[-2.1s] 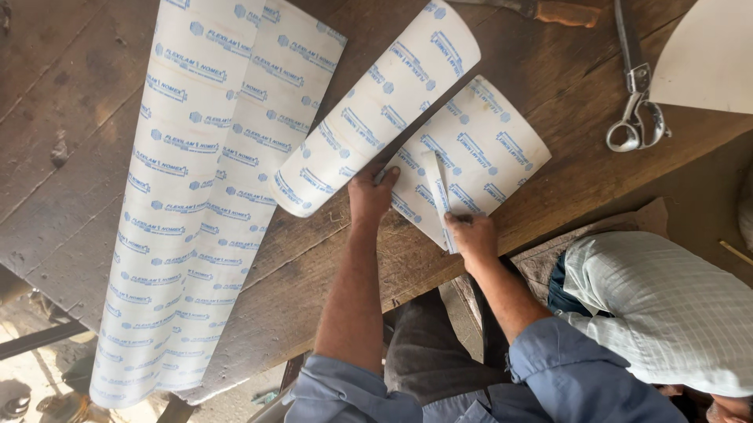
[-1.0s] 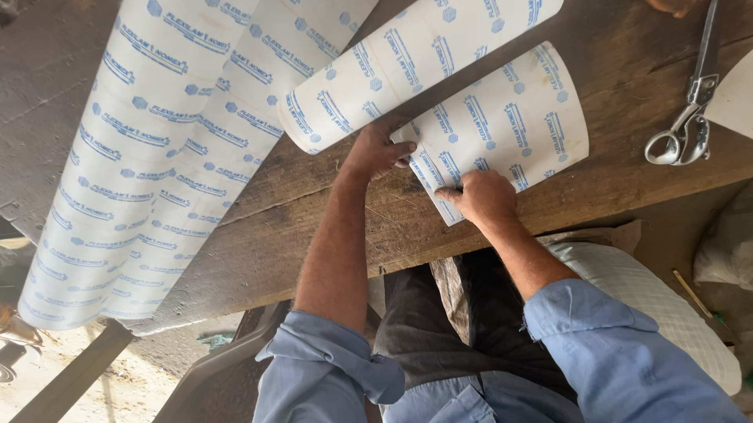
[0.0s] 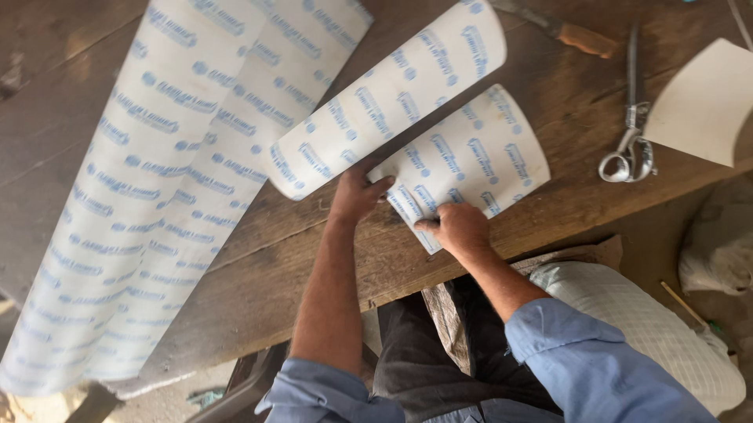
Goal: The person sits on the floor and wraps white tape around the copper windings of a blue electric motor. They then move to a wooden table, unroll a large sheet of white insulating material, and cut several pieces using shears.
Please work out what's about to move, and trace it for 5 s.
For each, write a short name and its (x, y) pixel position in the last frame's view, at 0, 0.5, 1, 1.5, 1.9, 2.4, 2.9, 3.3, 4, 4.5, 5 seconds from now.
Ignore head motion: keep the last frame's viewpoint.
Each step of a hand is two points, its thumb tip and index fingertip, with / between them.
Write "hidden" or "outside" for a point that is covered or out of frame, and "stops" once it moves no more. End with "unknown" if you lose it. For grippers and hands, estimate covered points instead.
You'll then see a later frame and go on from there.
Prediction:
printed white insulation sheet: (465, 165) (467, 164) (463, 161) (466, 161) (466, 163) (465, 172) (469, 141) (467, 140) (464, 143) (459, 144) (451, 156)
narrow printed insulation strip: (408, 211) (409, 212) (405, 208) (408, 209) (408, 212) (409, 217) (413, 201) (411, 199) (413, 203) (409, 204) (422, 221)
left hand: (391, 180)/(384, 160) (389, 177)/(384, 162) (388, 177)/(383, 163) (390, 176)/(383, 160) (391, 171)/(380, 151) (391, 176)/(383, 151) (392, 186)/(381, 169) (389, 191)/(380, 170) (404, 199)/(384, 189) (417, 207)/(414, 214) (417, 214)/(416, 215)
right hand: (413, 231)/(445, 228) (414, 227)/(445, 224) (413, 226)/(445, 225) (414, 227)/(446, 224) (414, 225)/(445, 223) (543, 179)/(550, 184) (430, 224)/(422, 200) (439, 228)/(423, 204) (435, 230)/(420, 204) (437, 232)/(425, 207) (453, 248)/(442, 250)

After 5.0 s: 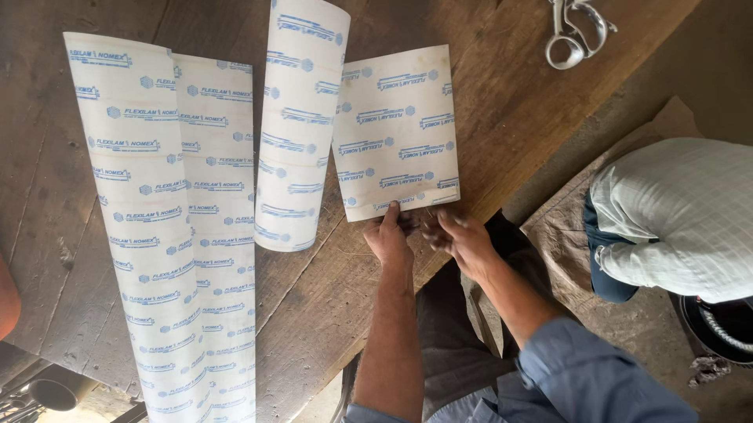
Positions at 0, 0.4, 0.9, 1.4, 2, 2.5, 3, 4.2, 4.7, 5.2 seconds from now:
printed white insulation sheet: (397, 133) (383, 151) (403, 129) (388, 127) (389, 123) (385, 126) (385, 127) (404, 141) (401, 147) (417, 160)
large metal shears: (568, 18) (568, 18) (568, 18) (568, 18) (554, 158) (505, 190) (506, 193) (504, 180) (490, 170) (489, 168)
narrow printed insulation strip: (402, 206) (408, 220) (423, 210) (443, 180) (436, 165) (422, 172) (421, 176) (434, 194) (431, 198) (440, 212)
left hand: (394, 202)/(395, 203) (399, 218)/(403, 219) (444, 193)/(438, 189) (445, 175)/(446, 175) (452, 167)/(445, 161) (449, 167)/(448, 165) (450, 168)/(450, 169) (466, 185)/(470, 186) (462, 192)/(469, 193) (468, 206)/(474, 206)
right hand: (442, 217)/(437, 223) (442, 196)/(448, 199) (457, 186)/(458, 188) (528, 115)/(538, 110) (555, 184)/(555, 201) (515, 220)/(524, 235) (514, 225)/(530, 245) (493, 188)/(498, 205) (490, 193)/(500, 211) (486, 190)/(495, 209)

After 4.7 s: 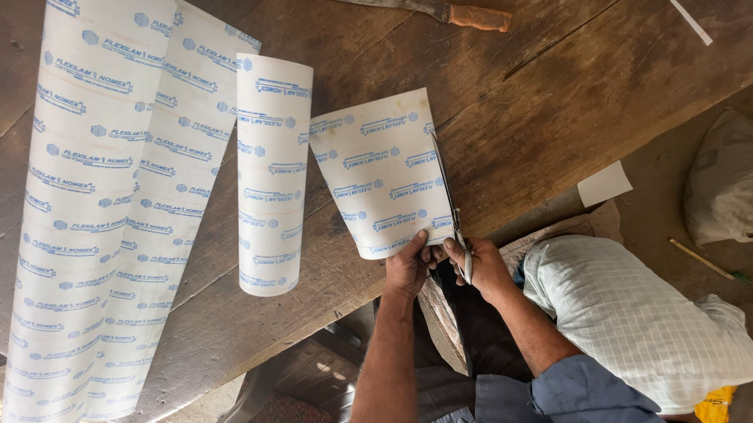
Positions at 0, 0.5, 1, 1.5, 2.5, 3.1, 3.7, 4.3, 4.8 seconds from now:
printed white insulation sheet: (382, 172) (393, 188) (393, 198) (391, 187) (383, 166) (388, 173) (386, 171) (387, 162) (387, 162)
large metal shears: (455, 221) (455, 218) (453, 209) (464, 149) (387, 178) (424, 266) (462, 355) (403, 301) (402, 290)
narrow printed insulation strip: (405, 244) (406, 260) (409, 272) (366, 275) (290, 281) stops
left hand: (425, 232)/(430, 235) (426, 246)/(431, 247) (428, 258)/(433, 259) (381, 260)/(376, 265) (309, 247)/(304, 250) (344, 218)/(338, 219) (344, 221)/(336, 215) (349, 233)/(343, 222) (351, 232)/(342, 215)
right hand: (448, 240)/(451, 259) (446, 237)/(447, 255) (442, 224)/(439, 238) (444, 189)/(463, 189) (383, 208)/(417, 208) (540, 292)/(597, 310) (418, 177)/(436, 172) (425, 148)/(445, 137) (425, 146)/(445, 135)

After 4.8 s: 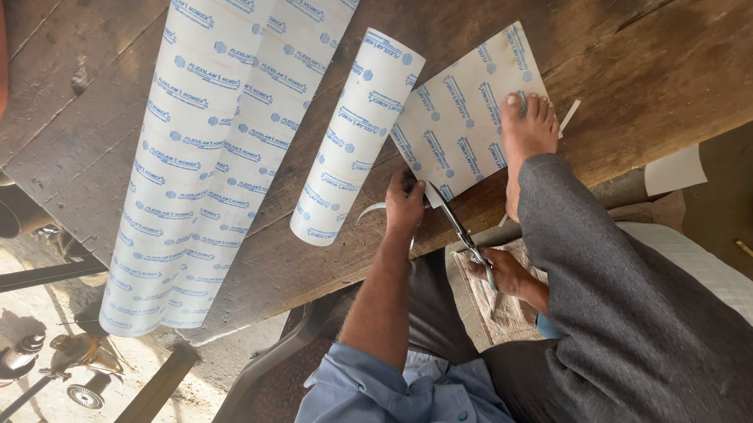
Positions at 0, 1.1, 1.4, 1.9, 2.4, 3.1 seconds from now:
large metal shears: (468, 242) hidden hidden (450, 213) (445, 208) (436, 197)
left hand: (422, 182)/(414, 166) (423, 185)/(410, 165) (424, 185)/(411, 164) (423, 186)/(410, 165) (421, 181)/(404, 156) (404, 156)/(389, 120)

